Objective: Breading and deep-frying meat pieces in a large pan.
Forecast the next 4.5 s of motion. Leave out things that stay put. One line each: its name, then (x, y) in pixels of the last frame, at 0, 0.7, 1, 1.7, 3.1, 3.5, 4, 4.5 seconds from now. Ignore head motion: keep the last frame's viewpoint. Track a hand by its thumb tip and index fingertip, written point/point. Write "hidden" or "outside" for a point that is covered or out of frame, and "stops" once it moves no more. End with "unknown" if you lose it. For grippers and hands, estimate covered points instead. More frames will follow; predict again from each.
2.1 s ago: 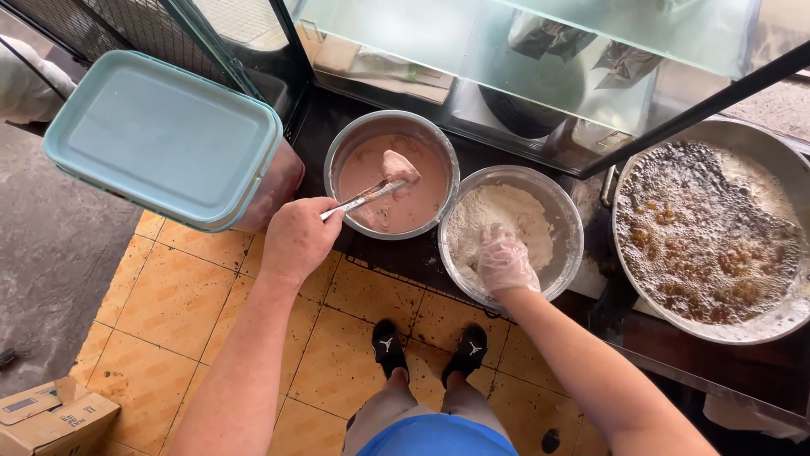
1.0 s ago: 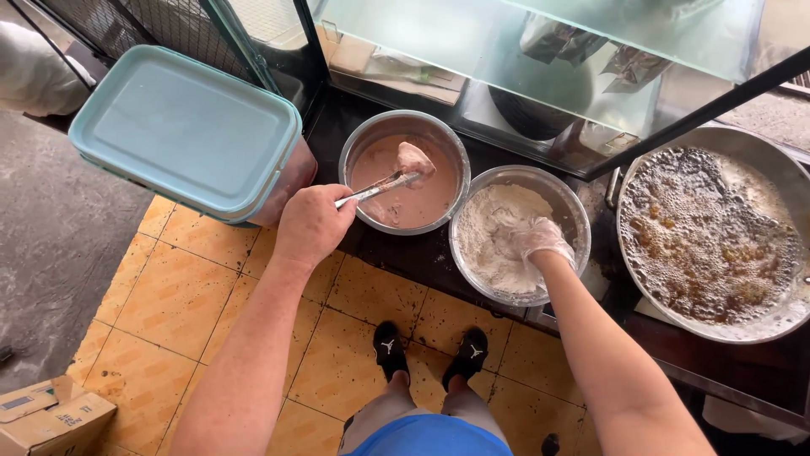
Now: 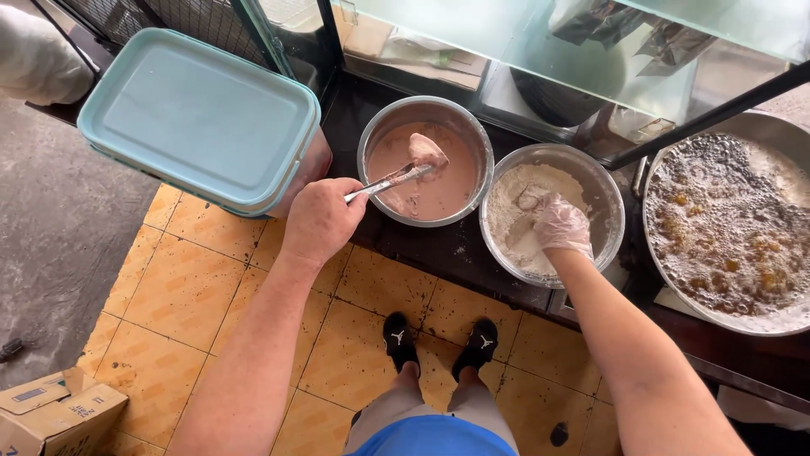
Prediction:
metal tongs: (386, 182) (390, 179) (392, 178) (389, 176) (402, 167) (405, 166) (401, 175) (409, 178)
flour-coated meat piece: (533, 203) hidden hidden (551, 208) (619, 208) (737, 175) (730, 168) hidden
broad meat piece: (427, 152) (432, 149) (435, 148) (432, 145) (451, 135) (443, 127) (439, 133) (456, 151)
left hand: (366, 193)/(363, 191) (368, 190)/(367, 189) (370, 188)/(368, 183) (365, 185)/(364, 183) (381, 178)/(374, 172) (388, 184)/(377, 178) (388, 194)/(378, 190) (387, 191)/(380, 184)
right hand: (547, 208)/(550, 203) (541, 238)/(547, 229) (525, 230)/(543, 222) (556, 209)/(561, 200) (638, 204)/(647, 194) (739, 166)/(738, 168) (726, 160)/(743, 160) (566, 215)/(571, 207)

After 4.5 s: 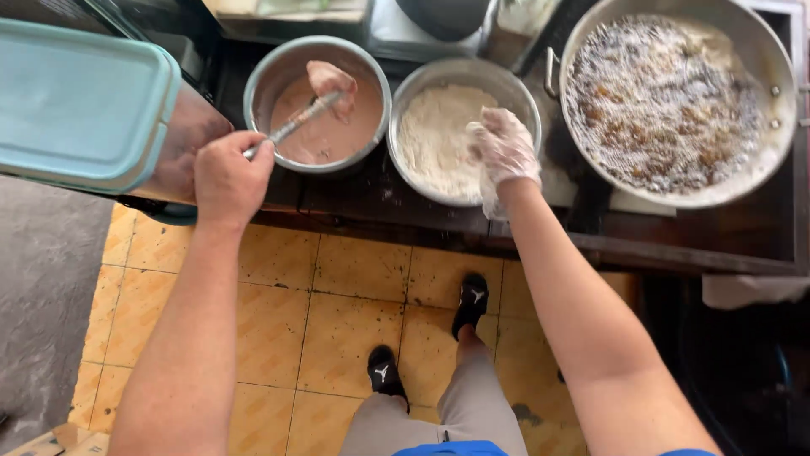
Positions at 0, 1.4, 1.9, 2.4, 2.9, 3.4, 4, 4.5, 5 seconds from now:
metal tongs: (291, 125) hidden hidden hidden (250, 126) (251, 107) (435, 139) (276, 117) (291, 114)
broad meat piece: (332, 85) hidden hidden hidden (281, 82) (287, 58) (466, 129) hidden hidden
black stove knob: hidden (569, 257) (568, 259) (565, 263) hidden hidden (579, 237) hidden hidden
left hand: (269, 142)/(264, 139) (224, 142)/(219, 149) unknown
right hand: (476, 131)/(481, 122) (561, 250)/(564, 256) (561, 252)/(562, 258) (569, 257)/(568, 266) (569, 222)/(572, 226) (512, 159)/(512, 161) (507, 111)/(507, 109) (412, 165)/(405, 114) (429, 136)/(437, 126)

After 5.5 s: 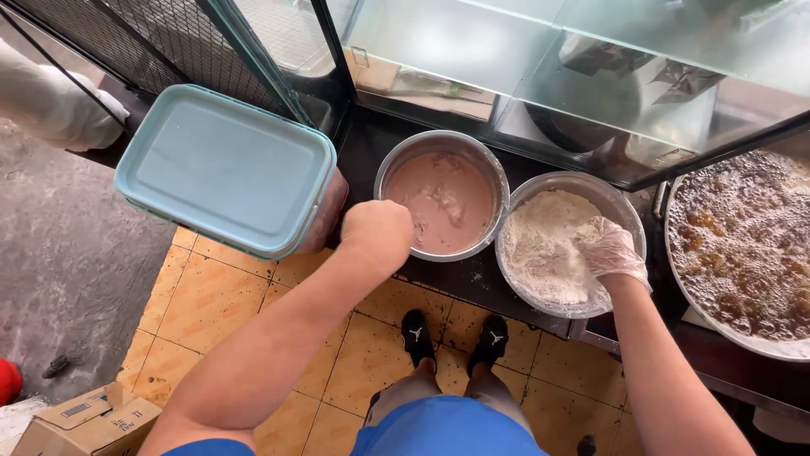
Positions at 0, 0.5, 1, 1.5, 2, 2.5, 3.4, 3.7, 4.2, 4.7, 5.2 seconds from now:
left hand: (392, 235)/(392, 236) (407, 204)/(406, 208) (417, 199)/(404, 205) (420, 205)/(409, 210) (413, 202)/(402, 209) (408, 199)/(402, 199) (408, 204)/(403, 201) (412, 213)/(408, 213) (418, 212)/(413, 210) (414, 204)/(409, 201) (405, 199)/(400, 196)
right hand: (576, 241)/(592, 222) (575, 236)/(581, 220) (576, 238)/(582, 222) (517, 256)/(515, 225) (565, 240)/(564, 227) (583, 228)/(591, 238) (575, 241)/(577, 227) (532, 250)/(516, 207) (592, 235)/(581, 236) (540, 226)/(539, 239) (541, 241)/(550, 226)

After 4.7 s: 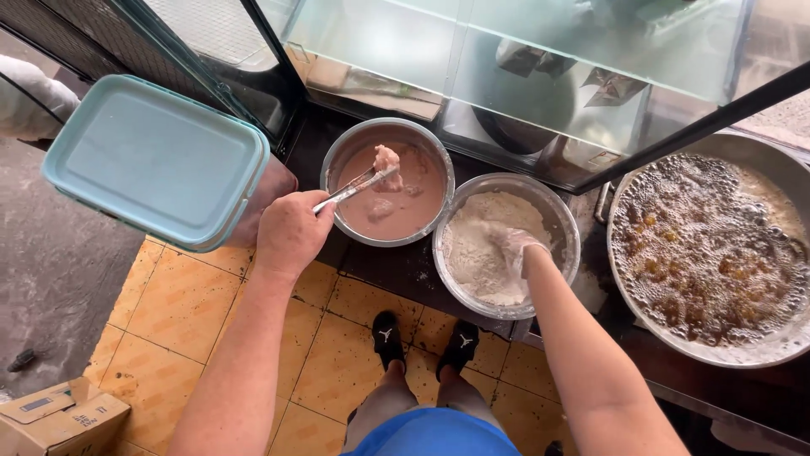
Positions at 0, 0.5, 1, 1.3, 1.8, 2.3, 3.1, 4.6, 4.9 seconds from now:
metal tongs: (354, 187) (346, 186) (344, 184) (342, 181) (345, 183) (343, 184) (342, 182) (317, 199) (320, 196)
broad meat piece: hidden hidden hidden (510, 235) hidden hidden (525, 227) (744, 226) hidden
chunky meat piece: (387, 165) (380, 164) (378, 163) (376, 160) (378, 161) (377, 162) (380, 165) (368, 165) (370, 160)
left hand: (333, 203)/(330, 200) (326, 198)/(323, 195) (322, 196)/(320, 194) (321, 195)/(319, 192) (323, 196)/(322, 191) (322, 198)/(319, 195) (316, 195)/(315, 191) (296, 224)/(287, 223) (299, 222)/(291, 218)
right hand: (485, 229)/(486, 243) (486, 244)/(499, 230) (510, 237)/(531, 223) (459, 255)/(454, 246) (520, 230)/(517, 223) (503, 238)/(516, 220) (505, 235)/(525, 208) (751, 219)/(773, 210) (792, 229)/outside

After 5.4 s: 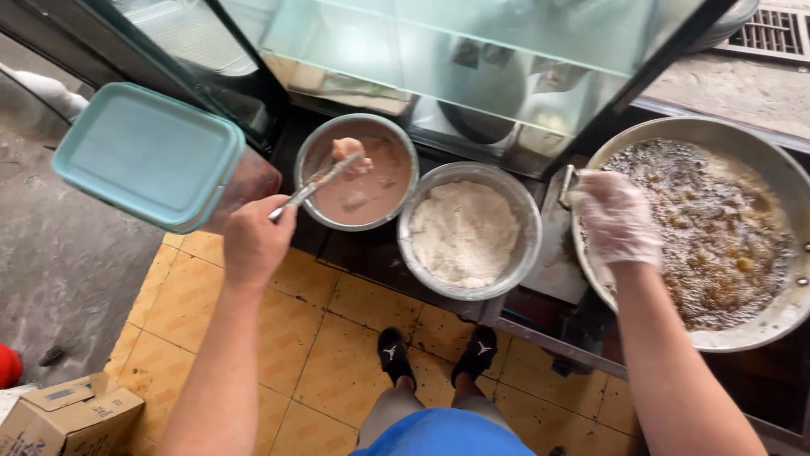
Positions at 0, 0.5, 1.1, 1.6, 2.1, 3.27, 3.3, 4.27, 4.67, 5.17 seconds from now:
metal tongs: (311, 187) (302, 200) (454, 240) (331, 226) (345, 184) (311, 178) (311, 178) (296, 179) stops
chunky meat piece: (351, 155) (331, 177) (477, 239) (494, 231) (483, 256) hidden hidden hidden hidden hidden
slender meat piece: (354, 200) (354, 200) (354, 200) (354, 200) hidden (344, 165) (344, 165) (333, 162) stops
left hand: (292, 204)/(289, 199) (281, 218)/(277, 219) (435, 244)/(430, 246) (310, 235)/(308, 240) (339, 205)/(340, 207) (292, 186)/(290, 184) (293, 186)/(290, 185) (274, 189)/(276, 187) stops
right hand: (577, 197)/(582, 181) (478, 233)/(484, 220) (500, 219)/(504, 202) (445, 235)/(440, 208) (483, 218)/(491, 207) (493, 223)/(503, 232) (492, 223)/(500, 233) (508, 235)/(514, 224) (416, 241)/(422, 214) (482, 221)/(488, 217)

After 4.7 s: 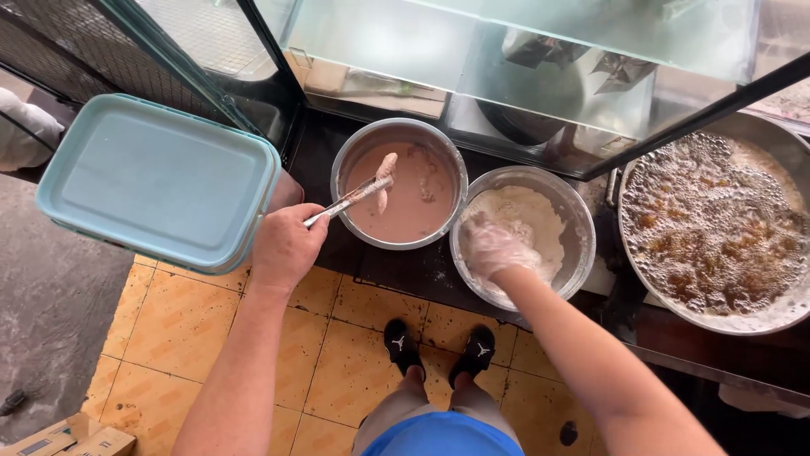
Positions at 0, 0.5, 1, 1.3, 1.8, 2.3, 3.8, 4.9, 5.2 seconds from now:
metal tongs: (347, 201) (351, 203) (349, 205) (351, 204) (350, 205) (349, 204) (352, 199) (360, 192) (346, 191)
chunky meat piece: hidden hidden hidden hidden hidden hidden (538, 226) (780, 215) (790, 211)
slender meat piece: (385, 179) (389, 180) (387, 181) (389, 178) (389, 179) (388, 177) (397, 172) (407, 159) (393, 154)
right hand: (464, 254)/(466, 225) (524, 227)/(525, 221) (524, 254)/(506, 245) (496, 241)/(515, 226) (518, 263)/(534, 244) (487, 241)/(503, 215) (544, 217)/(539, 224) (756, 213)/(765, 198) (790, 204)/(802, 197)

